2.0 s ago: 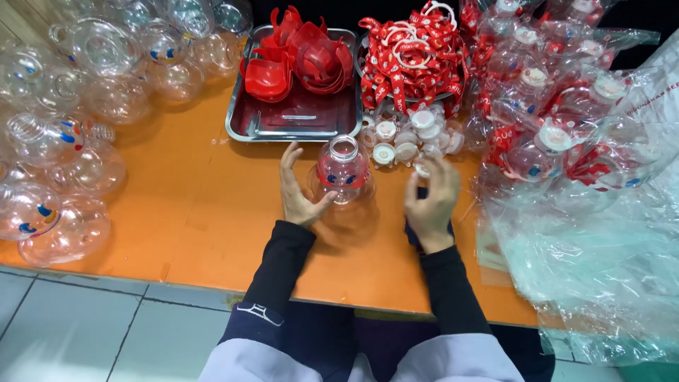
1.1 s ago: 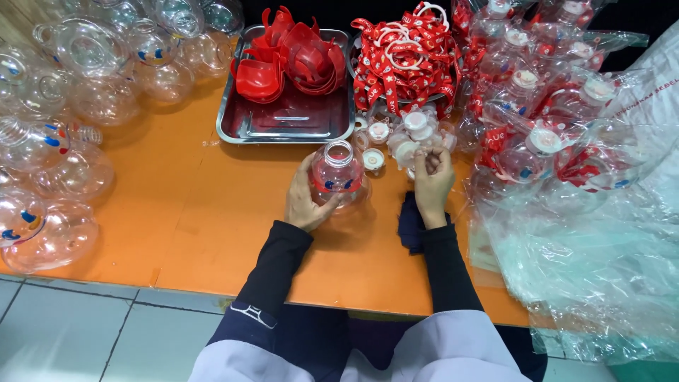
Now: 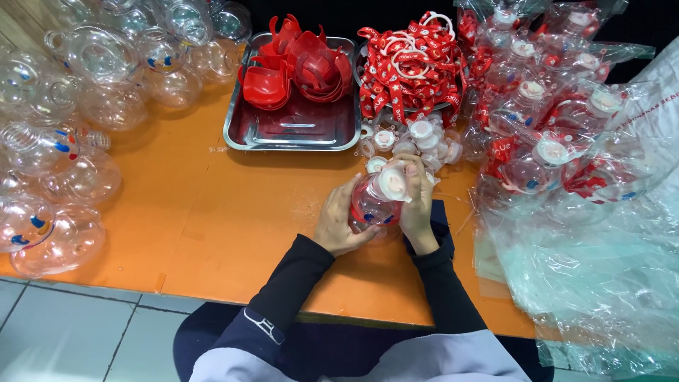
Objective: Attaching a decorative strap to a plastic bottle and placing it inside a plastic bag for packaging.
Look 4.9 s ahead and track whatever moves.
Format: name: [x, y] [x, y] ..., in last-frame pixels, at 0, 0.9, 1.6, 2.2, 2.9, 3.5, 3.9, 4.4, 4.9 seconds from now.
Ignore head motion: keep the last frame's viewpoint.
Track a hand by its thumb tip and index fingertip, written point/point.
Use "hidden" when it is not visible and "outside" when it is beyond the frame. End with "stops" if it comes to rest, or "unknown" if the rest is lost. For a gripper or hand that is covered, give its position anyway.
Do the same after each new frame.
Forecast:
clear snowman bottle with red collar: [375, 208] [374, 207] [374, 208] [374, 207] [380, 204] [380, 205] [380, 205] [375, 209] [350, 200]
white crown-shaped cap: [394, 184] [386, 182] [388, 180] [384, 179] [387, 178] [387, 179] [388, 179] [472, 150] [413, 165]
left hand: [382, 228]/[359, 174] [381, 227]/[358, 174] [385, 231]/[360, 175] [383, 229]/[359, 174] [390, 221]/[380, 164] [391, 222]/[375, 169] [389, 222]/[374, 168] [387, 222]/[371, 172] [364, 209]/[341, 167]
right hand: [415, 165]/[384, 170] [408, 196]/[388, 183] [380, 194]/[387, 181] [379, 194]/[384, 180] [385, 191]/[399, 163] [380, 193]/[385, 173] [379, 194]/[385, 176] [463, 158]/[485, 147] [402, 171]/[414, 168]

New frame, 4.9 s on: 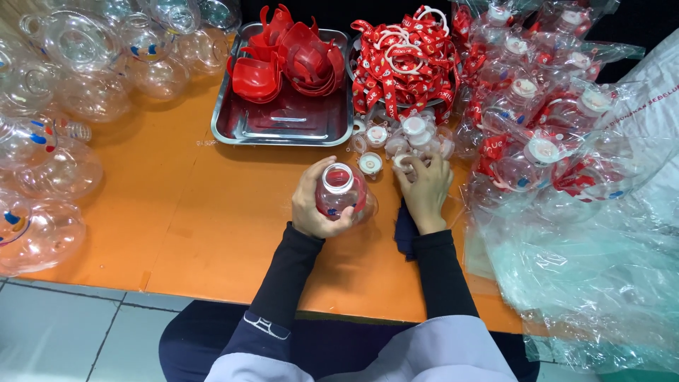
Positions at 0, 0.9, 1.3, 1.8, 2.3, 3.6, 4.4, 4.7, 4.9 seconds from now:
clear snowman bottle with red collar: [342, 198] [345, 199] [358, 207] [369, 209] stops
white crown-shaped cap: [369, 163] [379, 160] [396, 169] [394, 172] [373, 184] stops
left hand: [356, 208]/[333, 164] [357, 210]/[337, 165] [373, 220]/[357, 171] [381, 225]/[368, 172] [383, 222]/[358, 163] stops
right hand: [395, 168]/[406, 165] [387, 170]/[388, 155] [424, 167]/[413, 147] [435, 164]/[403, 152] [407, 178]/[387, 157] [369, 204]/[364, 177] [383, 208]/[402, 145] [363, 202]/[397, 156] [381, 202]/[398, 148]

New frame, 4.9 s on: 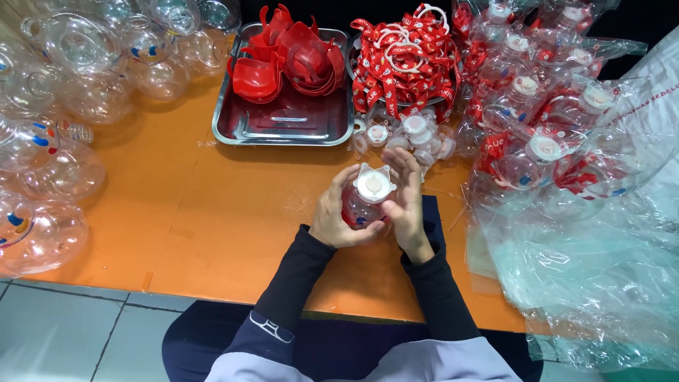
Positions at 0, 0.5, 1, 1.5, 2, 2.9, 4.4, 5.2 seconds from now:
right hand: [383, 202]/[400, 148] [374, 204]/[394, 161] [381, 203]/[392, 147] [368, 200]/[403, 166] [366, 204]/[390, 159] [360, 204]/[394, 159] [368, 205]/[391, 157] [368, 209]/[394, 149]

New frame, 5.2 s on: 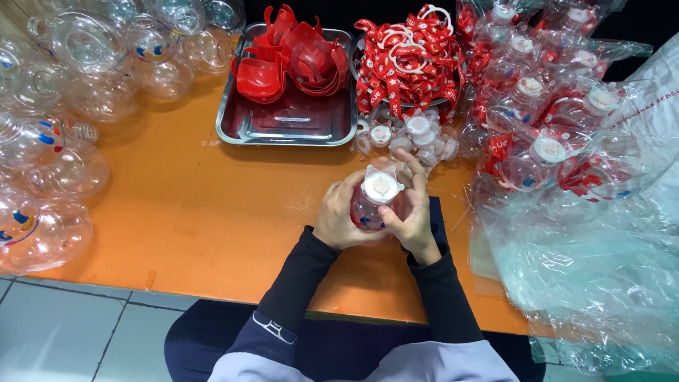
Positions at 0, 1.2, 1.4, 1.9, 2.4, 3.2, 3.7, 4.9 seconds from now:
red printed strap with white ring: hidden hidden [397, 94] [373, 113] [393, 138] [380, 153] [383, 150] [383, 156]
left hand: [391, 231]/[368, 174] [390, 232]/[365, 173] [372, 229]/[359, 163] [366, 148]/[344, 105] [329, 145]/[319, 133] [335, 150]/[341, 146] [363, 165]/[353, 165] [357, 180]/[351, 137]
right hand: [372, 208]/[398, 148] [384, 110]/[386, 107] [396, 94]/[390, 85] [423, 114]/[397, 100] [503, 147]/[491, 140] [377, 176]/[376, 153] [403, 162]/[401, 162] [403, 162]/[391, 162]

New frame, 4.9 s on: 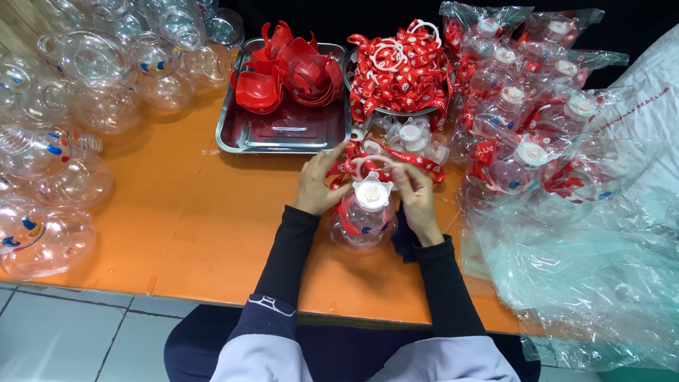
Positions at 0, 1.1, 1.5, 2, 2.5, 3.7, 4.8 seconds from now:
red printed strap with white ring: [377, 161] [368, 155] [362, 172] [352, 173] [368, 168] [365, 163] [376, 164]
left hand: [353, 185]/[347, 144] [283, 168]/[266, 145] [345, 170]/[346, 147] [342, 166]/[329, 176] [321, 163]/[311, 167] [291, 142]/[278, 144] [299, 153]/[281, 146]
right hand: [396, 166]/[385, 167] [485, 154]/[471, 142] [399, 168]/[393, 157] [395, 163]/[390, 166] [467, 154]/[447, 170] [471, 169]/[456, 173] [493, 168]/[486, 181]

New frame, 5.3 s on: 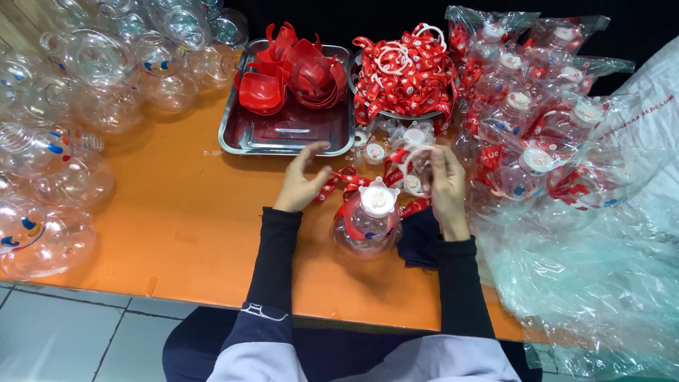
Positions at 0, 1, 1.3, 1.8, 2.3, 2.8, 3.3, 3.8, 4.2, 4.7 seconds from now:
red printed strap with white ring: [382, 176] [375, 170] [374, 187] [368, 202] [364, 213] [362, 214] [362, 214] [358, 211] stops
left hand: [329, 170]/[328, 142] [347, 121]/[343, 149] [351, 158]/[345, 183] [354, 181]/[349, 206] [350, 193]/[345, 218] [354, 191]/[347, 204] [353, 187]/[350, 201] [340, 184]/[348, 205] [332, 192]/[338, 210] [343, 201]/[367, 186]
right hand: [440, 150]/[420, 157] [401, 141]/[415, 170] [406, 168]/[417, 190] [409, 179]/[419, 201] [398, 199]/[404, 220] [396, 194]/[396, 205] [395, 192]/[393, 207] [397, 190]/[396, 205] [400, 192]/[404, 208] [399, 196]/[401, 208]

